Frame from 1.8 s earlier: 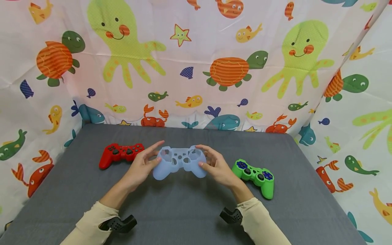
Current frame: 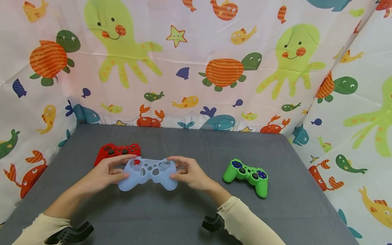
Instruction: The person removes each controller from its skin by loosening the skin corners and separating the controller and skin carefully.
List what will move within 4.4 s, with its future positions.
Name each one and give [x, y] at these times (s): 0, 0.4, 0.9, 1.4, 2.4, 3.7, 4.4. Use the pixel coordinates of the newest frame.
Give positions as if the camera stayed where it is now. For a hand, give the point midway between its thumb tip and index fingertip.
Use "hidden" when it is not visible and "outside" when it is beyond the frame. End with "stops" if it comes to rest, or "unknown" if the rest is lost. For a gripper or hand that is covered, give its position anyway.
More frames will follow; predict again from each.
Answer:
light blue silicone controller skin: [149, 172] [136, 178] [119, 190] [104, 194] [77, 197] [82, 196] [84, 196]
left hand: [136, 164] [122, 170] [107, 180] [92, 184] [69, 187] [73, 190] [71, 172]
right hand: [170, 167] [159, 174] [144, 182] [129, 185] [107, 194] [109, 193] [121, 180]

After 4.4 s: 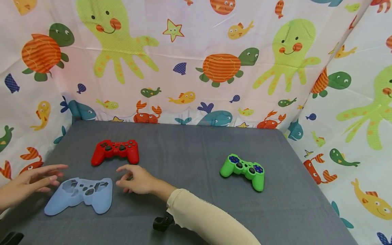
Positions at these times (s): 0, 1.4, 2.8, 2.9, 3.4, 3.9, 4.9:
red game controller: [116, 150] [117, 152] [121, 154] [121, 154] [125, 158] [131, 164] [136, 181]
left hand: [68, 170] [104, 152] [106, 153] [107, 154] [111, 158] [115, 164] [119, 182]
right hand: [119, 176] [139, 152] [142, 155] [143, 156] [147, 160] [153, 166] [159, 182]

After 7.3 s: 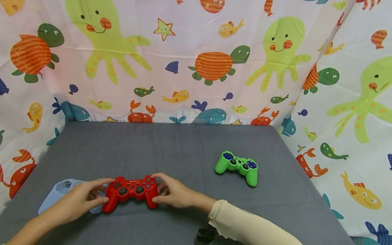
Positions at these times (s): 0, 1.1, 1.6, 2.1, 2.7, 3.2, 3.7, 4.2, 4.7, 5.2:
blue controller with green silicone skin: [238, 165] [238, 165] [238, 165] [238, 165] [238, 165] [238, 163] [232, 152] [212, 146] [202, 144] [200, 145]
left hand: [116, 190] [138, 166] [161, 165] [188, 167] [214, 164] [225, 161] [217, 151] [197, 146] [187, 145] [182, 143]
right hand: [153, 188] [184, 168] [206, 160] [227, 157] [250, 158] [253, 164] [247, 154] [227, 145] [218, 142] [215, 140]

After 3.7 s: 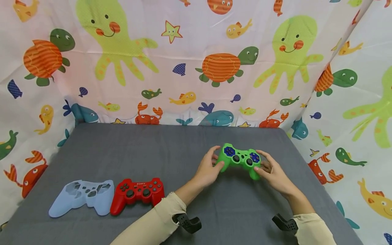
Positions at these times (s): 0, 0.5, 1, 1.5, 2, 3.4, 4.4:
blue controller with green silicone skin: [241, 158] [220, 152] [210, 150] [208, 151] [204, 154] [203, 171] [205, 178]
left hand: [224, 154] [204, 149] [193, 147] [188, 146] [188, 149] [198, 166] [191, 182]
right hand: [255, 158] [235, 148] [225, 145] [222, 143] [219, 152] [216, 166] [215, 173]

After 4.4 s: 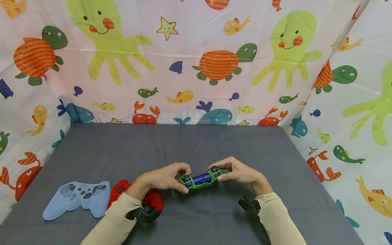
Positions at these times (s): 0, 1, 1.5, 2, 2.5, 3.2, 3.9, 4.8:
blue controller with green silicone skin: [202, 180] [203, 167] [202, 165] [202, 167] [202, 167] [201, 171] [200, 173] [200, 174]
left hand: [189, 183] [189, 166] [187, 166] [185, 168] [188, 166] [193, 163] [193, 165] [193, 169]
right hand: [213, 173] [216, 163] [216, 161] [216, 160] [215, 160] [212, 168] [211, 171] [216, 173]

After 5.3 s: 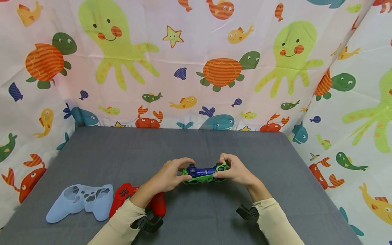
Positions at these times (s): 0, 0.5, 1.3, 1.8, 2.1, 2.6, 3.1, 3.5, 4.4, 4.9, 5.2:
blue controller with green silicone skin: [203, 174] [203, 172] [202, 170] [203, 169] [203, 170] [203, 170] [202, 170] [203, 170] [201, 163] stops
left hand: [196, 171] [194, 166] [191, 165] [191, 163] [191, 164] [191, 164] [191, 165] [191, 164] [189, 163] [187, 159] [187, 159]
right hand: [221, 171] [220, 169] [225, 170] [226, 169] [225, 174] [223, 171] [223, 169] [222, 167] [220, 157] [217, 156] [215, 161]

